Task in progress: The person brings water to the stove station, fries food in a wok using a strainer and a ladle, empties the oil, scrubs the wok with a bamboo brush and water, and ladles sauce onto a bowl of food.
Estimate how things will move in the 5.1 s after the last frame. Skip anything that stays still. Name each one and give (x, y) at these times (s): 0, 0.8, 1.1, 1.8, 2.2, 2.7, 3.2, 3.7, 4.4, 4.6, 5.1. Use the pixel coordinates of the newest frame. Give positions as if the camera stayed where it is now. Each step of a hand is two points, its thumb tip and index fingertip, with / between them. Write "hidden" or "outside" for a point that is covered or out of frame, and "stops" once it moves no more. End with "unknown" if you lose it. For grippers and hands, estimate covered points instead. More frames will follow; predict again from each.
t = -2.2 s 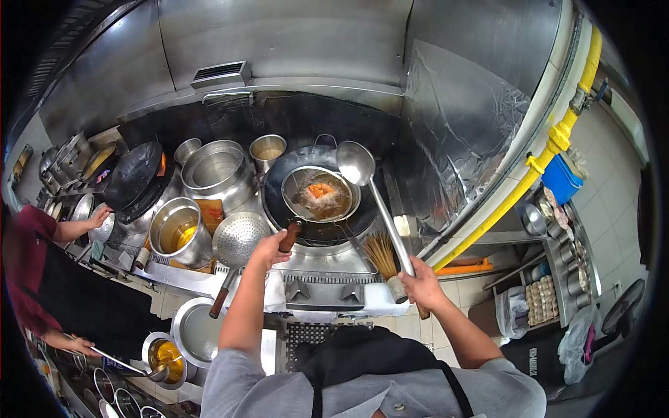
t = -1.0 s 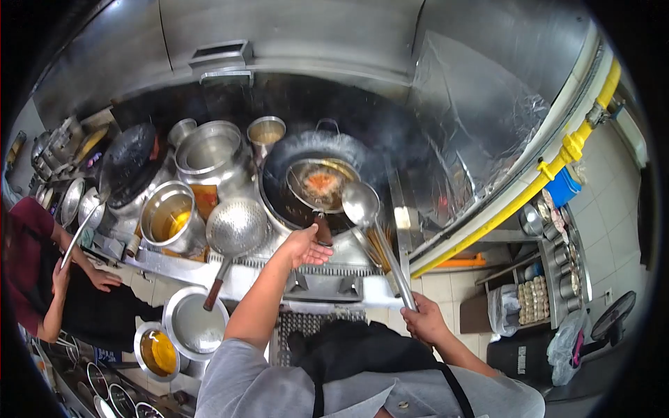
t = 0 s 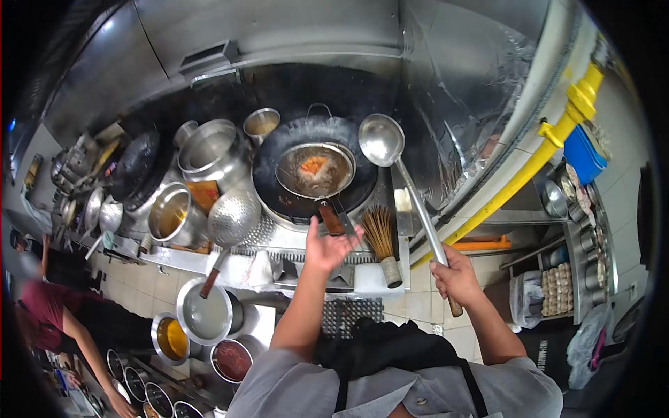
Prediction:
long steel ladle: (380, 140) (312, 149) (306, 144) (287, 141) (261, 151) (235, 247) hidden hidden (174, 383) (257, 222) (329, 131)
wire strainer with wooden handle: (313, 170) (312, 158) (312, 159) (278, 162) (160, 197) (157, 211) stops
fine mesh strainer with metal handle: (320, 170) (323, 161) (328, 164) (294, 167) (172, 191) (164, 203) stops
piece of fried food: (313, 166) (308, 153) (318, 151) (295, 142) (270, 151) (234, 250) outside outside outside outside hidden
left hand: (316, 217)/(351, 224) (310, 218)/(312, 222) (306, 219)/(312, 222) (266, 236)/(272, 236) (162, 264)/(170, 259) (139, 388)/(142, 380) outside outside outside (285, 367)/(288, 366) (250, 256)/(251, 259)
right hand: (434, 266)/(431, 249) (367, 201)/(368, 206) (372, 226)/(377, 203) (374, 196)/(357, 203) (351, 199)/(331, 208) (390, 263)/(374, 265) outside outside (313, 401)/(295, 401) (408, 316)/(385, 304) (398, 215)/(390, 204)

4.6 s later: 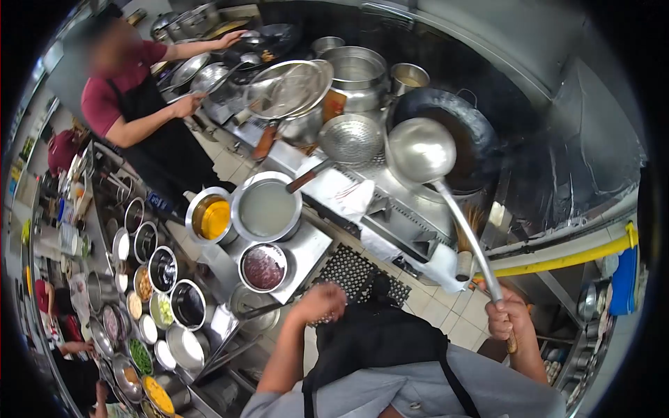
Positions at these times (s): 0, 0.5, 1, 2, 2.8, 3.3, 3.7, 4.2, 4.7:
long steel ladle: (420, 152) (489, 121) (469, 78) (455, 64) (349, 5) (309, 8) (304, 15) stops
black wok: (444, 141) (444, 141) (444, 140) (442, 139) (369, 92) (349, 90) stops
white cloth: (350, 196) (355, 190) (417, 179) (422, 190) (346, 149) (317, 145) stops
left hand: (342, 300)/(344, 301) (365, 179)/(360, 183) (423, 162)/(430, 172) (427, 179)/(434, 180) (348, 130)/(361, 128) (320, 126)/(332, 124) (317, 127)/(328, 126) (313, 127)/(325, 126) (313, 123)/(323, 123)
right hand: (500, 303)/(484, 284) (509, 222)/(505, 210) (503, 133)/(504, 128) (513, 99)/(517, 102) (439, 13)/(443, 8) outside outside/(388, 2) (389, 2)/(389, 3) (384, 6)/(393, 3)

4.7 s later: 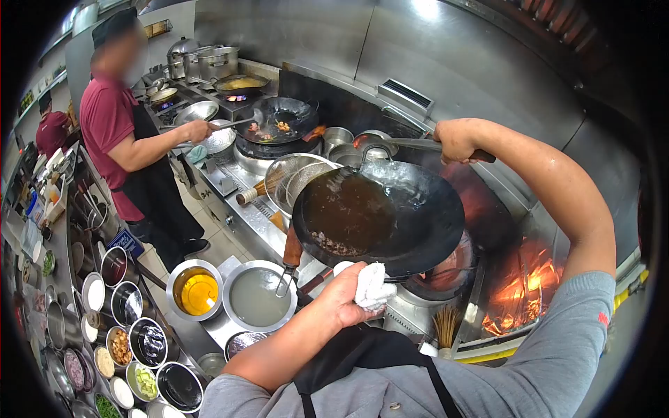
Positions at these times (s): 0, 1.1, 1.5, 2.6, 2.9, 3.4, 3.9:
long steel ladle: (375, 144) (364, 143) (360, 142) (349, 125) (344, 76) (461, 135) (368, 165)
black wok: (378, 217) (378, 210) (379, 204) (375, 174) (371, 153) (440, 222) (431, 248)
white cloth: (371, 285) (385, 273) (394, 263) (372, 231) (345, 254) (409, 275) (413, 297)
left hand: (372, 264)/(383, 267) (382, 253)/(394, 254) (390, 243)/(403, 243) (363, 210)/(378, 212) (347, 239)/(371, 239) (418, 268)/(421, 271) (420, 290)/(422, 294)
right hand: (451, 161)/(458, 160) (442, 148)/(437, 143) (432, 142)/(437, 137) (389, 104)/(401, 101) (402, 60)/(407, 51) (506, 176)/(511, 176) (383, 185)/(388, 189)

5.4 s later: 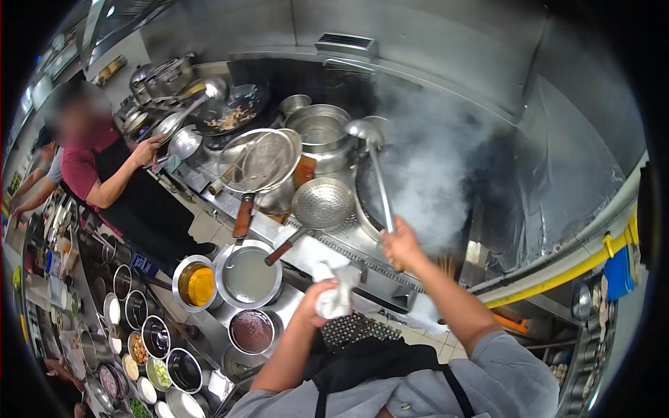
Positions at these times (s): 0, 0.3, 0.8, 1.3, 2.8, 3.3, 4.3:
long steel ladle: (364, 132) (333, 178) (327, 181) stops
black wok: (413, 193) (413, 193) (413, 193) (413, 193) (415, 189) (412, 187) (398, 192)
white cloth: (334, 291) (208, 233) (251, 207) (230, 219) (395, 243) (392, 239) (362, 224)
bamboo wok brush: (444, 266) (444, 266) (444, 266) (444, 266) (416, 201) (412, 175) (468, 187)
left hand: (333, 279)/(348, 282) (208, 218)/(216, 221) (253, 195)/(257, 198) (231, 203)/(236, 205) (401, 237)/(402, 239) (398, 231)/(400, 237) (368, 225)/(359, 228)
right hand: (383, 233)/(384, 219) (320, 248)/(333, 236) (274, 223)/(274, 227) (255, 224)/(252, 229) (438, 206)/(439, 204) (425, 185)/(425, 179) (485, 196)/(483, 193)

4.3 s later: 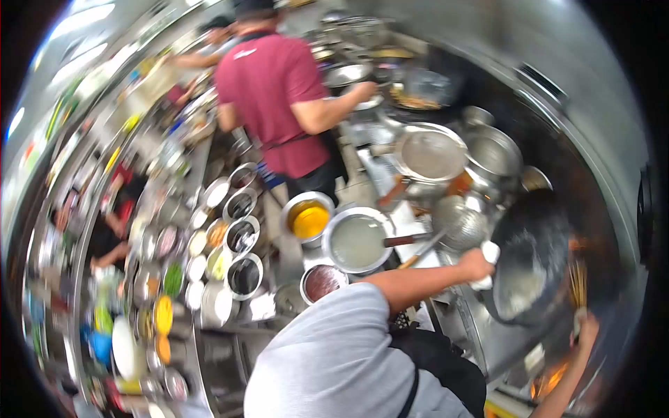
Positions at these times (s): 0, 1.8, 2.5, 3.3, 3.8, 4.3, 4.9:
long steel ladle: (471, 204) (471, 204) (471, 204) (471, 204) (471, 204) (472, 210) (463, 153)
black wok: (528, 256) (515, 253) (529, 269) (532, 266) stops
white cloth: (485, 264) (473, 258) (495, 290) (450, 299) (417, 303) (374, 276) (317, 351)
bamboo wok brush: (578, 293) (581, 300) (594, 272) (548, 332) (514, 363) (499, 361) (499, 361)
left hand: (489, 268)/(480, 265) (479, 267)/(478, 266) (506, 289)/(505, 294) unknown
right hand: (584, 312)/(584, 307) (558, 326)/(570, 321) (582, 291)/(588, 293) unknown

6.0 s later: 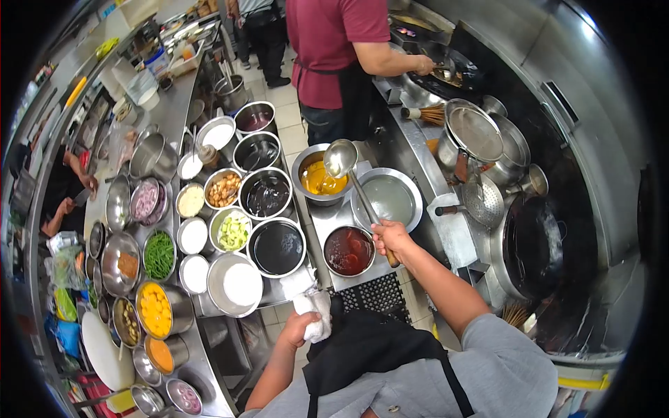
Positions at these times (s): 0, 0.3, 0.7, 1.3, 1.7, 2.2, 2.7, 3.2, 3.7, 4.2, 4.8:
long steel ladle: (340, 158) (372, 126) (540, 191) (543, 237) (527, 237) (230, 214) (135, 218) (139, 304) (126, 291) (130, 289) (144, 287)
black wok: (535, 246) (535, 246) (535, 246) (548, 256) (544, 283) (492, 333) stops
white cloth: (314, 316) (376, 307) (469, 265) (465, 243) (465, 243) (465, 243) hidden hidden hidden hidden hidden
left hand: (318, 316)/(323, 307) (381, 312)/(382, 299) (472, 266)/(467, 251) (526, 288)/(523, 286) (495, 326)/(496, 320) (298, 357)/(295, 347) (182, 382)/(177, 376) (130, 348)/(130, 346) (133, 344)/(131, 343) (133, 361)/(129, 359) (127, 365)/(122, 363)
right hand: (373, 227)/(373, 223) (470, 243)/(455, 240) (564, 324)/(556, 311) (540, 314)/(540, 310) (536, 361)/(531, 348) (365, 400)/(335, 388) (174, 352)/(168, 341) (162, 374)/(153, 353) (164, 383)/(152, 360) (175, 388)/(169, 370) (207, 405)/(194, 405)

